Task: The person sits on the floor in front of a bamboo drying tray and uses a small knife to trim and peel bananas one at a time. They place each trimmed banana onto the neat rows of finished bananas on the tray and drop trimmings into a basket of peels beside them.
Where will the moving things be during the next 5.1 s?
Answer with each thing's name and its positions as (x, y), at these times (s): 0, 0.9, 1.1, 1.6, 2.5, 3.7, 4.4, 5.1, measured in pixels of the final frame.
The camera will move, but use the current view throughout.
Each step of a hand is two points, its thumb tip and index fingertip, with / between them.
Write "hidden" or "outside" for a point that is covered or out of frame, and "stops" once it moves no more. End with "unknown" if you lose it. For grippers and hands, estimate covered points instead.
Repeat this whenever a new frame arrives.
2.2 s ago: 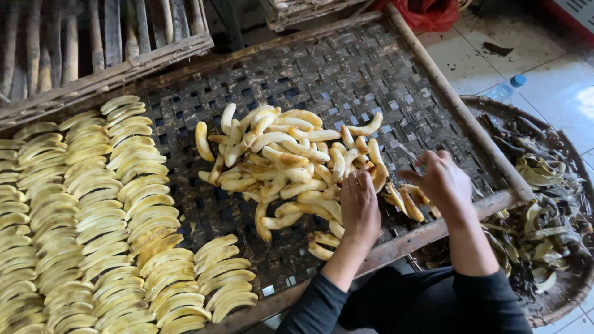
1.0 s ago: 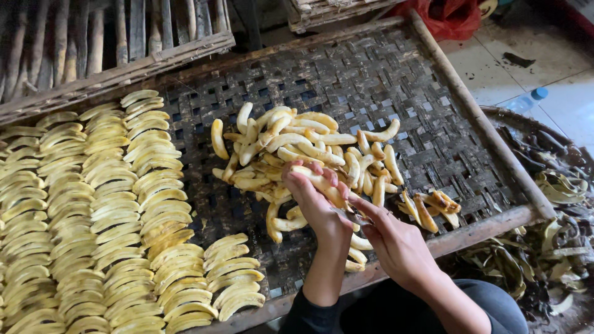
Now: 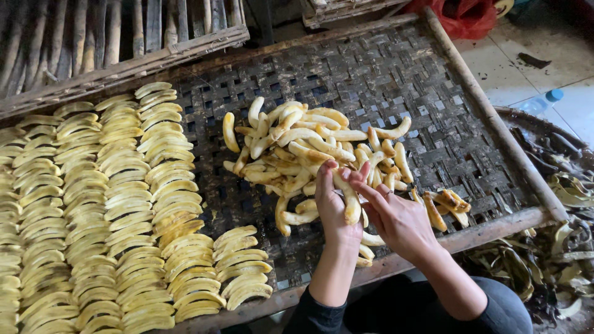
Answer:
small knife with teal handle: hidden hidden (427, 178) (454, 183) (455, 162) (398, 186) (471, 204) (532, 219)
peeled banana with brown tip: (349, 197) (387, 201) (409, 199) (449, 179) (449, 182) (449, 182) hidden hidden
slender peeled banana: (403, 162) (403, 162) (403, 162) (403, 162) (417, 162) (382, 152) (399, 171) (446, 206)
left hand: (328, 166)/(334, 166) (378, 167)/(384, 150) (390, 161)/(387, 144) (403, 179)/(406, 154) (404, 169)/(409, 157) (352, 125)/(362, 127) (378, 141)/(390, 144) (440, 166)/(424, 144)
right hand: (364, 208)/(356, 181) (407, 168)/(414, 176) (411, 183)/(409, 187) (435, 193)/(452, 191) (439, 162)/(453, 152) (400, 193)/(395, 167) (408, 178)/(406, 152) (467, 180)/(486, 156)

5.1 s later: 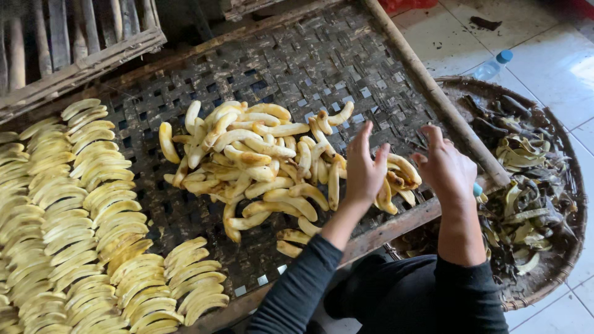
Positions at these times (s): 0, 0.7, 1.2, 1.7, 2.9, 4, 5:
small knife with teal handle: (473, 187) (405, 172) (343, 158) (335, 160) (424, 140) hidden (319, 187)
curved peeled banana: (343, 115) (350, 106) (315, 123) (314, 137) (382, 185) (382, 185) hidden
thin browned peeled banana: (333, 186) (333, 186) (333, 186) (333, 186) (333, 186) (328, 162) (301, 173)
left hand: (385, 147)/(367, 126) (337, 104)/(330, 81) (278, 102)/(293, 96) (280, 109)/(295, 108) (392, 138)/(370, 128) (326, 157)/(324, 139) (279, 147)/(293, 137)
right hand: (413, 158)/(428, 131) (397, 125)/(398, 112) (351, 169)/(344, 142) (345, 167)/(337, 142) (420, 140)/(443, 114) (375, 145)/(377, 123) (327, 192)/(315, 165)

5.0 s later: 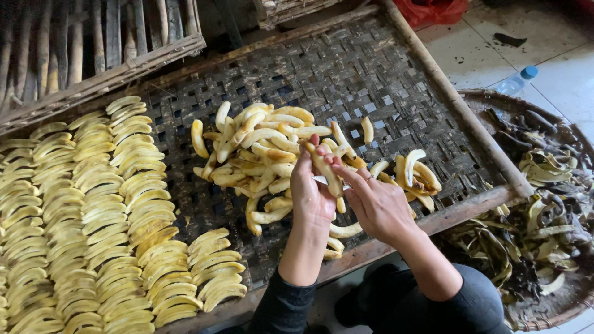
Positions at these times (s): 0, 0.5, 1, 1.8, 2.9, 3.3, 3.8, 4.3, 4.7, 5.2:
small knife with teal handle: (340, 186) (419, 194) (486, 200) (429, 130) (364, 158) (373, 147) (490, 196) (446, 169) (409, 146) (365, 167)
thin browned peeled banana: (325, 170) (344, 174) (420, 170) (409, 171) hidden hidden hidden hidden hidden hidden
short peeled banana: (368, 130) (368, 130) (368, 130) (368, 124) (351, 138) (362, 151) (411, 173) (411, 173) hidden hidden
pale peeled banana: (341, 138) (341, 138) (341, 138) (341, 138) (341, 138) (341, 138) (341, 138) (348, 128) (379, 141) (332, 129)
left hand: (302, 146)/(316, 138) (325, 156)/(342, 143) (415, 152)/(420, 153) (360, 119)/(361, 102) (337, 125)/(352, 116) (350, 138)/(370, 129) (377, 158)/(370, 142) (350, 136)/(333, 129) (369, 121)/(365, 99) (292, 109)/(313, 97)
right hand: (347, 192)/(337, 164) (356, 177)/(353, 153) (426, 168)/(439, 148) (417, 135)/(431, 118) (368, 166)/(364, 137) (377, 156)/(380, 134) (442, 163)/(456, 131) (432, 150)/(452, 115) (399, 154)/(421, 134) (368, 175)/(364, 149)

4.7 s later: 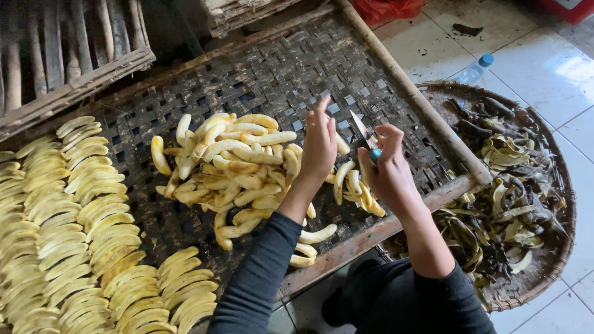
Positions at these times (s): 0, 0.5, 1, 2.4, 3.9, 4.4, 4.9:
small knife with teal handle: (370, 144) (326, 169) (324, 168) (391, 132) (326, 168) (334, 153) (400, 137)
pale peeled banana: (339, 142) (291, 135) (302, 145) (366, 169) hidden hidden hidden
small browned peeled banana: hidden hidden hidden hidden (307, 140) (328, 156) (326, 152)
left hand: (331, 121)/(325, 101) (251, 116)/(272, 102) (272, 118)/(286, 118) (324, 174)/(329, 167) (288, 123)/(298, 118) (317, 138)/(327, 131) (309, 137)/(300, 119)
right hand: (362, 152)/(381, 132) (330, 177)/(324, 152) (331, 174)/(322, 149) (384, 140)/(406, 112) (330, 175)/(325, 145) (341, 164)/(335, 139) (390, 142)/(407, 119)

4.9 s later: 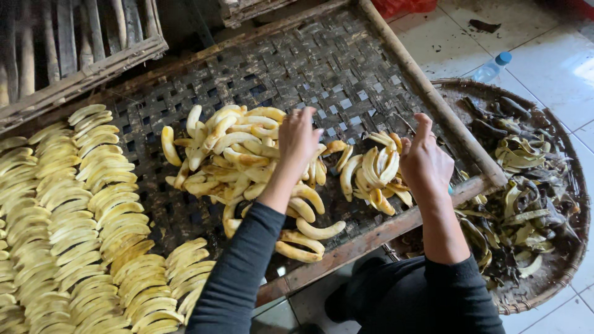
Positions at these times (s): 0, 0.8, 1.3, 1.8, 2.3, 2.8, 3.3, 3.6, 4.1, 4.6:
small knife with teal handle: (413, 135) (337, 150) (330, 170) (324, 176) (330, 168) (362, 161) (389, 155) (399, 145) (368, 139) (325, 185)
long peeled banana: (291, 130) (302, 127) (293, 132) (283, 138) (306, 157) (320, 171) (362, 191) (354, 185) stops
bruised peeled banana: hidden hidden hidden hidden hidden hidden (306, 161) (310, 159) (320, 155) (293, 149)
left hand: (319, 132)/(310, 113) (273, 98)/(279, 85) (264, 113)/(264, 97) (251, 117)/(257, 101) (289, 131)/(298, 120) (310, 146)/(319, 137) (369, 160)/(369, 151) (334, 147)/(325, 124) (315, 136)/(316, 120) (244, 128)/(270, 125)
right hand: (402, 140)/(421, 116) (346, 162)/(340, 137) (335, 181)/(327, 151) (329, 187)/(320, 159) (332, 175)/(323, 148) (332, 165)/(325, 140) (383, 162)/(389, 131) (392, 149)/(404, 124) (369, 147)/(370, 125) (332, 191)/(323, 162)

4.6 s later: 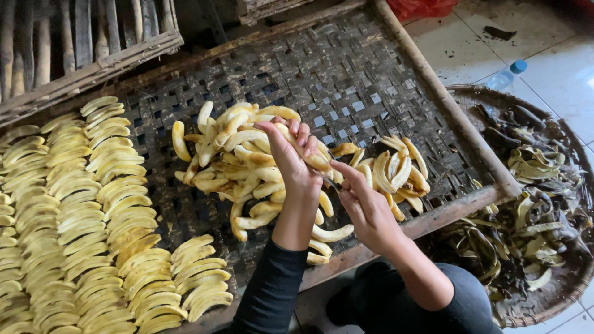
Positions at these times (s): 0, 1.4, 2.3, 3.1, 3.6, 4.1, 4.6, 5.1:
small knife with teal handle: (336, 187) (340, 173) (407, 134) (361, 152) (343, 159) (364, 146) (387, 159) (337, 196)
bruised peeled banana: (304, 150) (329, 182) (381, 176) stops
thick peeled banana: hidden hidden (324, 173) (320, 163) (322, 150) (315, 156) (318, 159) (298, 167)
left hand: (256, 127)/(282, 125) (311, 145)/(319, 151) (336, 159)/(330, 141) (335, 146)/(339, 136) (327, 145)/(326, 140) (305, 132)/(313, 124) (295, 136)/(305, 128) (261, 147)/(277, 133)
right hand: (342, 194)/(335, 164) (343, 181)/(336, 155) (402, 143)/(418, 124) (338, 155)/(342, 148) (321, 163)/(341, 145) (339, 149)/(345, 134) (372, 163)/(380, 135) (327, 207)/(331, 171)

